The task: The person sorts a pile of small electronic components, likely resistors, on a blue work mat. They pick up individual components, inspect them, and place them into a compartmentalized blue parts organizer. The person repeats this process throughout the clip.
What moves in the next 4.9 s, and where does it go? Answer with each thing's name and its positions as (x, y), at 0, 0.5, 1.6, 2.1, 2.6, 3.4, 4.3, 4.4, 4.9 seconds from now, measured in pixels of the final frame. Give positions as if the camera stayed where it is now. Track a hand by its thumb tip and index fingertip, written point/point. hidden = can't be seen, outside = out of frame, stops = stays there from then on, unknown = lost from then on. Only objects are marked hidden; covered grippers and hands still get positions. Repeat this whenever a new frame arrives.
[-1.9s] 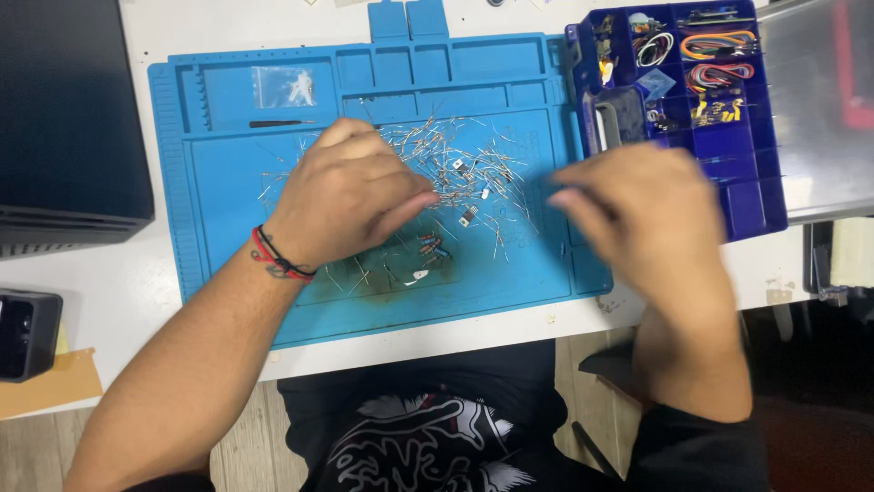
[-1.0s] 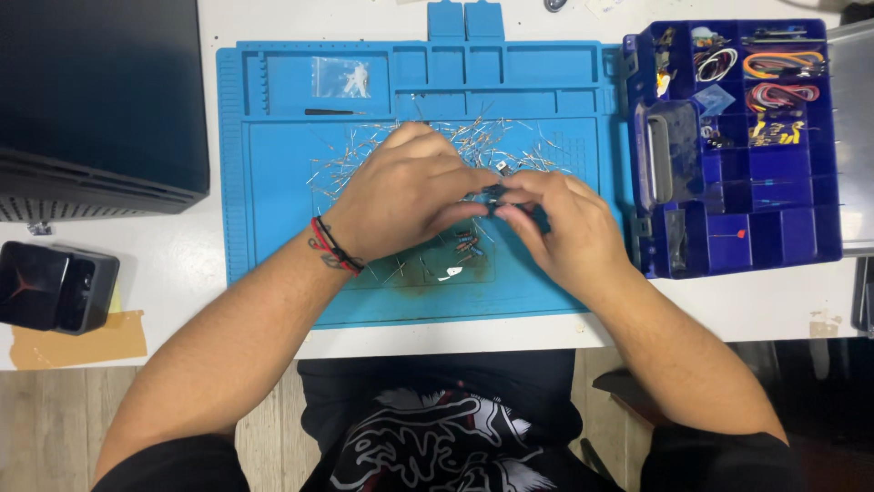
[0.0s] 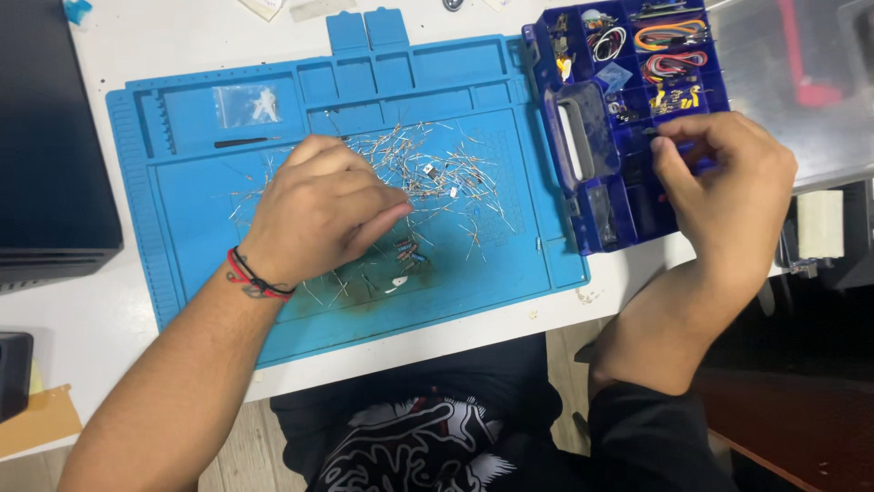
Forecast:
small white component with metal legs: (653, 131) (623, 145) stops
small white and black component: (429, 169) (429, 169) (425, 177) (427, 176) (420, 173) (392, 152) (622, 119) (623, 120) (615, 117)
left hand: (410, 207)/(402, 205) (410, 194)/(396, 191) (401, 191)/(386, 179) (395, 186)/(381, 179) (397, 186)/(388, 176) (375, 162)/(376, 164) (405, 194)/(395, 182) (402, 194)/(392, 180) (392, 183)/(382, 172)
right hand: (665, 140)/(664, 132) (483, 185)/(492, 171) (441, 176)/(427, 163) (433, 187)/(432, 165) (434, 181)/(426, 166) (415, 183)/(417, 153) (653, 128)/(660, 133) (649, 131)/(659, 116) (532, 194)/(538, 178)

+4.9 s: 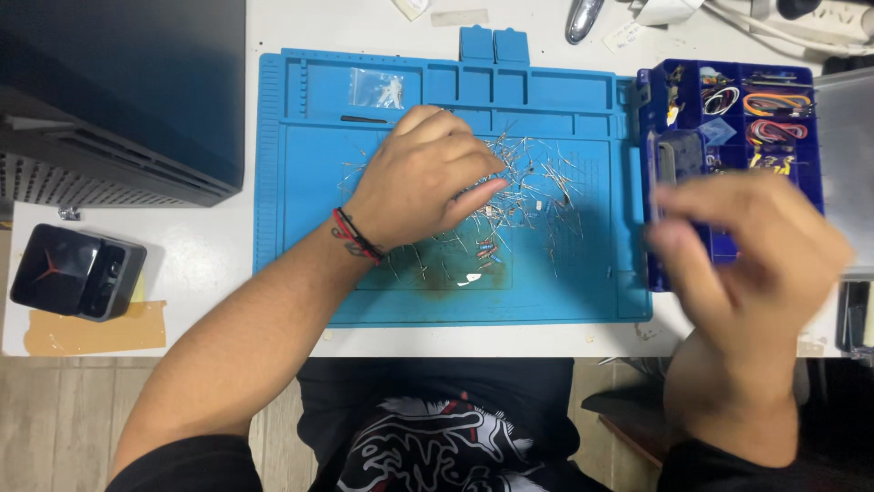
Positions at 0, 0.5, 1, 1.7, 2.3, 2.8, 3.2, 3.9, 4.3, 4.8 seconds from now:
tiny component with thin wire leads: hidden hidden hidden hidden (503, 173) (513, 175) (515, 170) (518, 173) (522, 179) (509, 187)
left hand: (505, 183)/(495, 172) (503, 176)/(495, 165) (433, 95)/(429, 63) (455, 140)/(466, 126) (503, 173)/(494, 171) (507, 178)/(501, 175) (496, 165)/(490, 164) (509, 179)/(512, 163) (510, 179)/(518, 176) (500, 178)/(504, 188)
right hand: (655, 215)/(660, 202) (671, 466)/(659, 390) (466, 213)/(481, 173) (493, 180)/(493, 178) (513, 173)/(510, 169) (508, 180)/(525, 170) (545, 163)/(546, 167) (533, 167)/(536, 171) (523, 179)/(532, 174) (522, 185)/(518, 187)

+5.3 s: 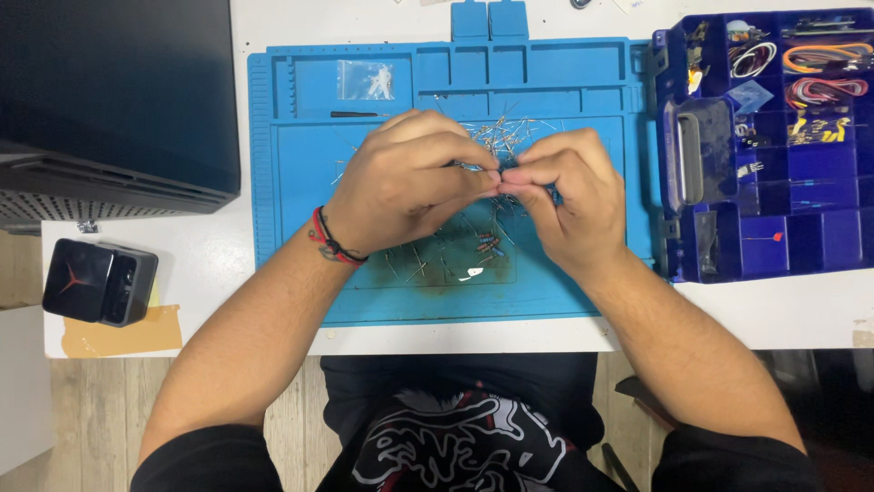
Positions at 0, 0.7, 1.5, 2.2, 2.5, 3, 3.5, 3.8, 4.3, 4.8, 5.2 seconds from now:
tiny component with thin wire leads: (500, 180) (495, 179) (499, 191) (500, 187) (498, 187) (808, 140) hidden hidden hidden hidden hidden
left hand: (494, 185)/(488, 186) (493, 177)/(485, 180) (491, 196)/(489, 196) (493, 194)/(491, 194) (495, 191)/(490, 193) (496, 175)/(495, 167) (433, 148)/(477, 136) (430, 156)/(473, 138) (475, 193)/(483, 170) (459, 177)/(470, 172) (486, 179)/(486, 175)
right hand: (508, 176)/(510, 176) (500, 177)/(505, 175) (492, 199)/(513, 189) (490, 195)/(508, 190) (495, 188)/(504, 187) (835, 128)/(831, 141) (852, 127)/outside (513, 217)/(519, 160) (500, 210)/(504, 181) (495, 195)/(492, 176) (507, 175)/(506, 173)

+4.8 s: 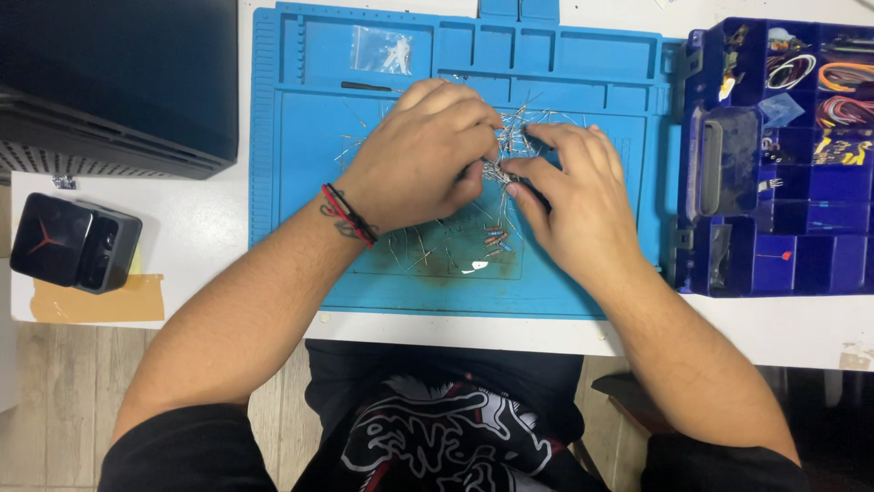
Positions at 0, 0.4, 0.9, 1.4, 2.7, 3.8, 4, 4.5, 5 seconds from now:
red LED: hidden (515, 166) (525, 162) (534, 166) (539, 164) (781, 282) stops
left hand: (474, 164)/(487, 159) (504, 169)/(505, 164) (526, 180)/(527, 158) (523, 182)/(525, 174) (524, 191)/(532, 174) (496, 109)/(497, 100) (478, 98)/(482, 89) (409, 65)/(447, 42) (421, 145)/(418, 152)
right hand: (509, 186)/(508, 166) (528, 167)/(525, 164) (536, 164)/(530, 157) (554, 158)/(554, 153) (555, 158)/(557, 156) outside (648, 196)/(671, 161) (465, 208)/(477, 134) (486, 182)/(472, 175)

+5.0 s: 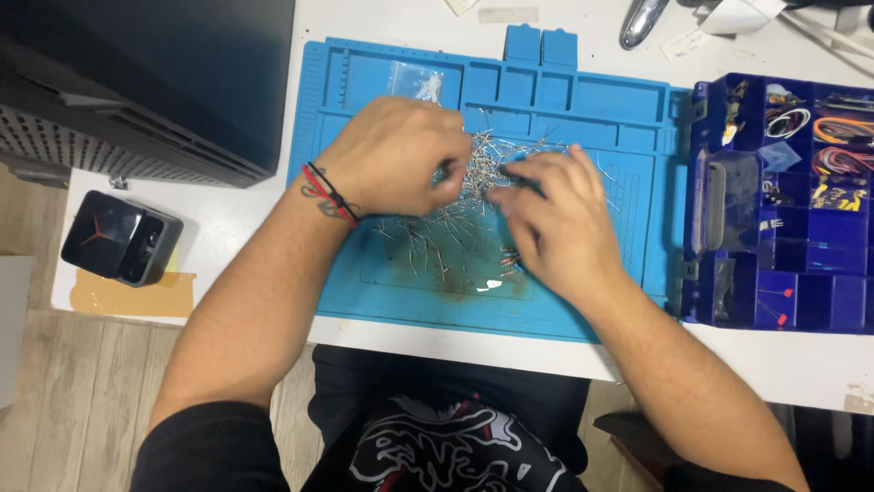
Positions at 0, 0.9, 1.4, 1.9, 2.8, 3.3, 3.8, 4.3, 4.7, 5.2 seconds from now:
blue resistor: hidden hidden hidden hidden hidden (538, 192) (546, 199) (551, 204) (552, 202) (554, 209)
left hand: (450, 168)/(446, 175) (451, 178)/(441, 161) (431, 158)/(422, 159) (438, 162)/(430, 168) (489, 151)/(471, 158) (539, 200)/(525, 188) (538, 202)/(548, 200) (540, 209)/(556, 202) (540, 204)/(560, 199) (545, 213)/(566, 209)
right hand: (506, 206)/(493, 199) (490, 221)/(490, 207) (500, 219)/(500, 205) (505, 217)/(505, 204) (518, 206)/(524, 171) (542, 195)/(540, 190) (545, 202)/(555, 195) (557, 200)/(556, 203) (560, 199)/(560, 199) (562, 204)/(566, 207)

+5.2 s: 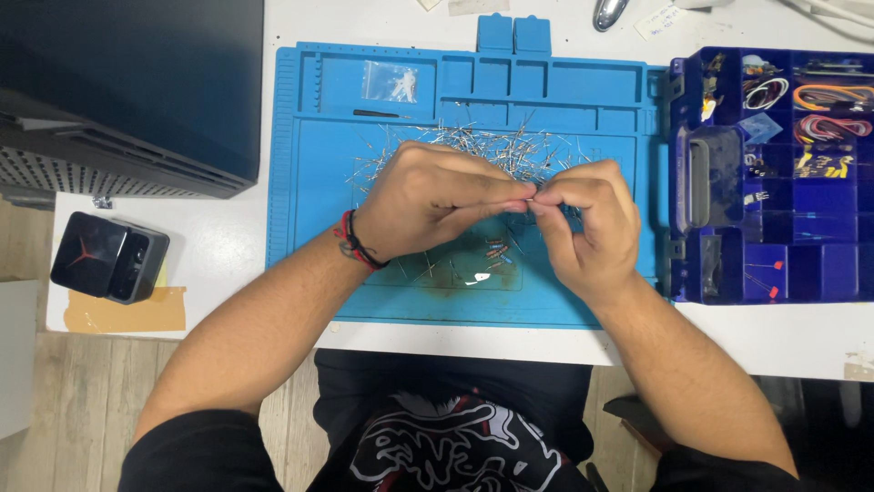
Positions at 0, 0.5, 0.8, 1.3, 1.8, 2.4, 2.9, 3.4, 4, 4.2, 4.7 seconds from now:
blue resistor: (530, 201) (531, 204) (531, 202) (536, 209) (528, 208) (541, 220) (537, 216) (579, 217) outside (867, 211) (823, 218)
left hand: (520, 205)/(539, 200) (522, 208)/(537, 203) (520, 205)/(535, 203) (526, 210)/(541, 208) (530, 214)/(542, 203) (526, 220)/(536, 222) (530, 221)/(541, 216) (525, 204)/(529, 203) (520, 190)/(514, 193) (522, 189)/(516, 189) (514, 182)/(506, 182)
right hand: (539, 195)/(543, 198) (540, 201)/(544, 202) (546, 199)/(547, 195) (545, 214)/(546, 209) (547, 206)/(547, 206) (543, 220)/(549, 215) (537, 215)/(545, 212) (591, 220)/(593, 219) outside outside outside

